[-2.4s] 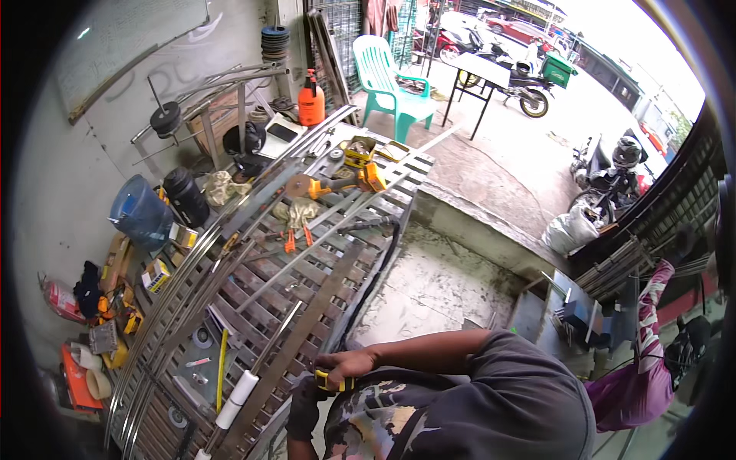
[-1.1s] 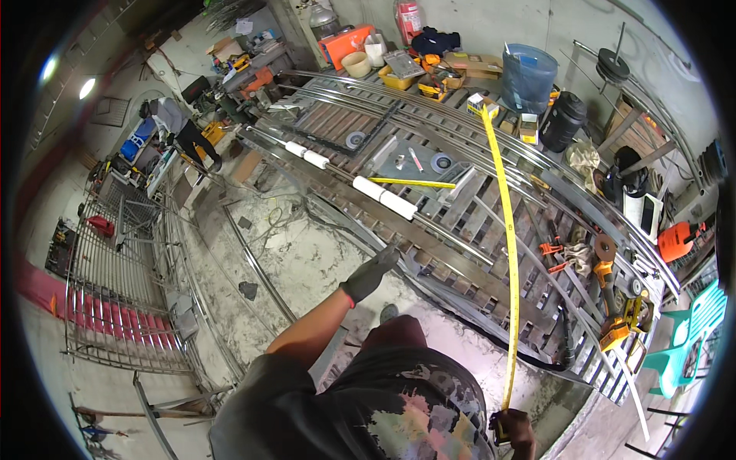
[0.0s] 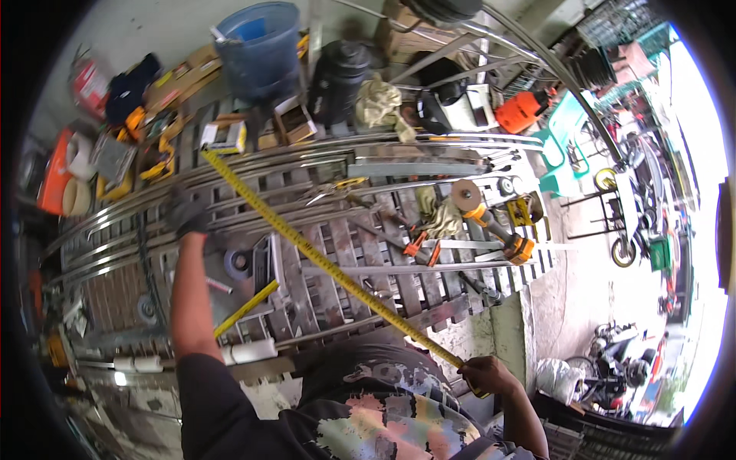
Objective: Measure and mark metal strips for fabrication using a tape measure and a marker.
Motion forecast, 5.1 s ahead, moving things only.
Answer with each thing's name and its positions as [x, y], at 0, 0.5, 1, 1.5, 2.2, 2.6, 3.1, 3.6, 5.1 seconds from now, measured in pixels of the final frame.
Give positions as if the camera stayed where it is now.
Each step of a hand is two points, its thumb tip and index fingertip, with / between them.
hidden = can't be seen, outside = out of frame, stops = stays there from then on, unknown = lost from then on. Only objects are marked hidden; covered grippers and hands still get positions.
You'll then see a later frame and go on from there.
yellow tape measure: [476, 379] [477, 360] [484, 375] [463, 390] hidden hidden [468, 374] [458, 394] [509, 338]
long round steel tube: [236, 214] [236, 214] [236, 214] [253, 185] [253, 180] [254, 182] [249, 195] [238, 185] [275, 266]
left hand: [197, 193]/[178, 184] [185, 205]/[183, 200] [267, 175]/[261, 159] [266, 183]/[261, 162] [277, 169]/[273, 160] [276, 163]/[272, 159] [270, 176]/[266, 172] [255, 176]/[251, 170] [305, 285]/[307, 275]
right hand: [461, 373]/[460, 374] [466, 354]/[464, 356] [472, 366]/[471, 369] [453, 382]/[452, 383] [458, 382]/[458, 387] [458, 372]/[460, 376] [453, 372]/[453, 374] [452, 384]/[447, 389] [498, 335]/[497, 337]

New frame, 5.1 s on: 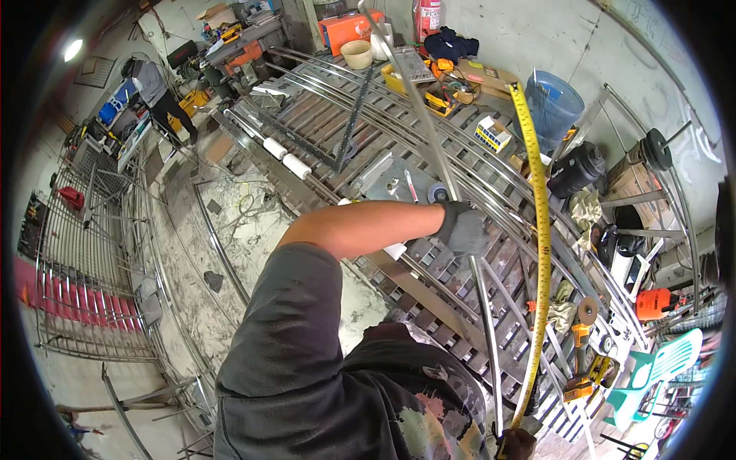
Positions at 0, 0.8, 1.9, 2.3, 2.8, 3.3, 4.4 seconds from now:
yellow tape measure: [507, 444] [506, 427] [495, 370] [493, 394] [508, 445] [498, 404] [494, 352]
long round steel tube: [462, 219] [397, 216] [389, 209] stops
left hand: [463, 248]/[472, 244] [404, 232]/[409, 228] [409, 223]/[410, 203] [463, 288]/[455, 293] [369, 159]/[381, 169] [422, 283]/[427, 256] [426, 278]/[433, 256]
right hand: [505, 433]/[501, 435] [507, 413]/[500, 419] [492, 354]/[490, 361] [486, 380]/[487, 381] [504, 439]/[502, 442] [495, 385]/[491, 393] [487, 327]/[489, 335]

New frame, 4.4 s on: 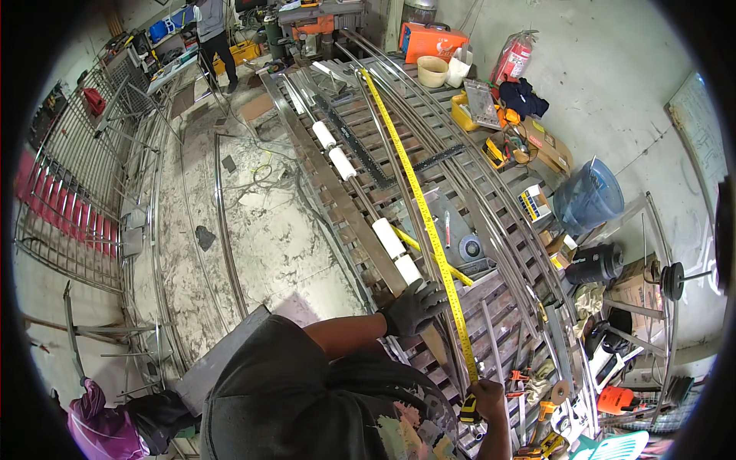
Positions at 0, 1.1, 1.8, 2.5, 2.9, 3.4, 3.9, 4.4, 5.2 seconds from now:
yellow tape measure: [470, 407] [473, 406] [472, 406] [471, 406] [476, 420] [483, 453] [481, 459] outside outside
left hand: [431, 321]/[446, 304] [430, 320]/[448, 303] [429, 320]/[448, 302] [429, 320]/[447, 302] [428, 319]/[447, 299] [424, 314]/[443, 296] [415, 301]/[434, 280] stops

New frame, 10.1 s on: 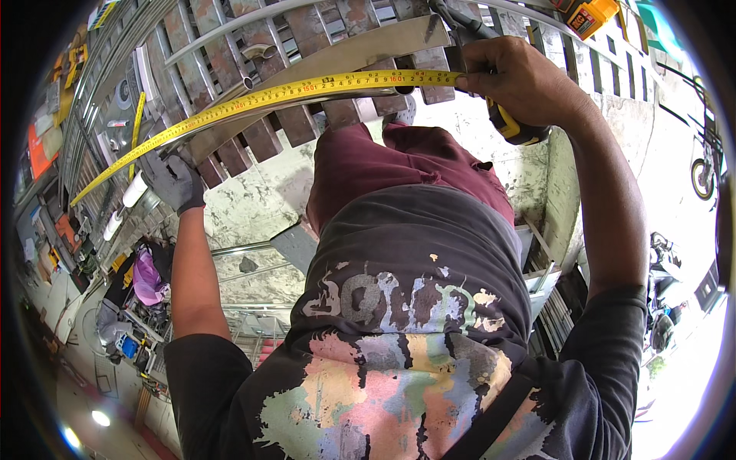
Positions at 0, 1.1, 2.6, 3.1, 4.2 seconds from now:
yellow tape measure: [513, 120] [507, 125] [484, 156] [414, 139] [308, 142]
long round steel tube: [161, 149] [161, 149] [161, 149] [119, 161] [114, 126]
left hand: [173, 153]/[148, 143] [165, 158]/[146, 149] [188, 147]/[161, 134] [137, 162]/[120, 161] [93, 152]/[92, 143]
right hand: [460, 80]/[477, 79] [472, 85]/[490, 91] [437, 137]/[457, 144] [365, 131]/[389, 126] [284, 129]/[280, 72]

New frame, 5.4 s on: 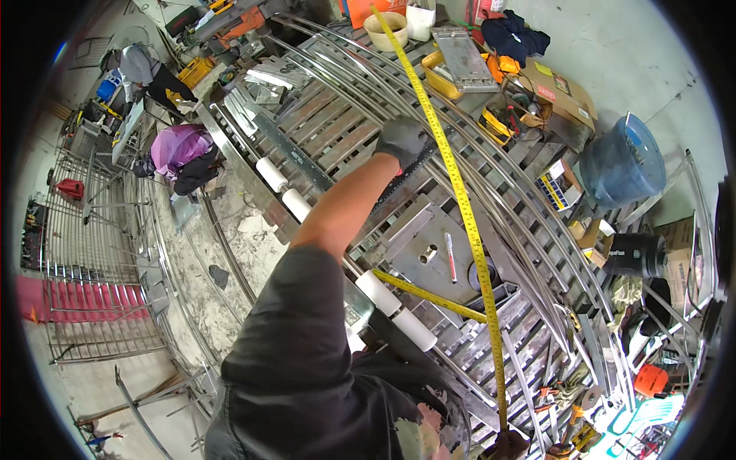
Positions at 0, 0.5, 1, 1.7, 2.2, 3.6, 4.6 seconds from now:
yellow tape measure: [504, 444] [484, 444] outside outside outside [496, 448] [487, 429]
long round steel tube: [443, 172] [479, 195] stops
left hand: [424, 137]/[416, 134] [406, 296]/[428, 291] [366, 325]/[370, 319] [318, 259]/[322, 254] [279, 240]/[276, 234] [279, 186]/[277, 181] [304, 210]/[292, 190]
right hand: [498, 434]/[497, 434] [476, 435]/[474, 440] [457, 452]/[462, 446] [507, 437]/[509, 438] [529, 457]/[532, 457] [505, 428]/[509, 421] [495, 410]/[493, 404]

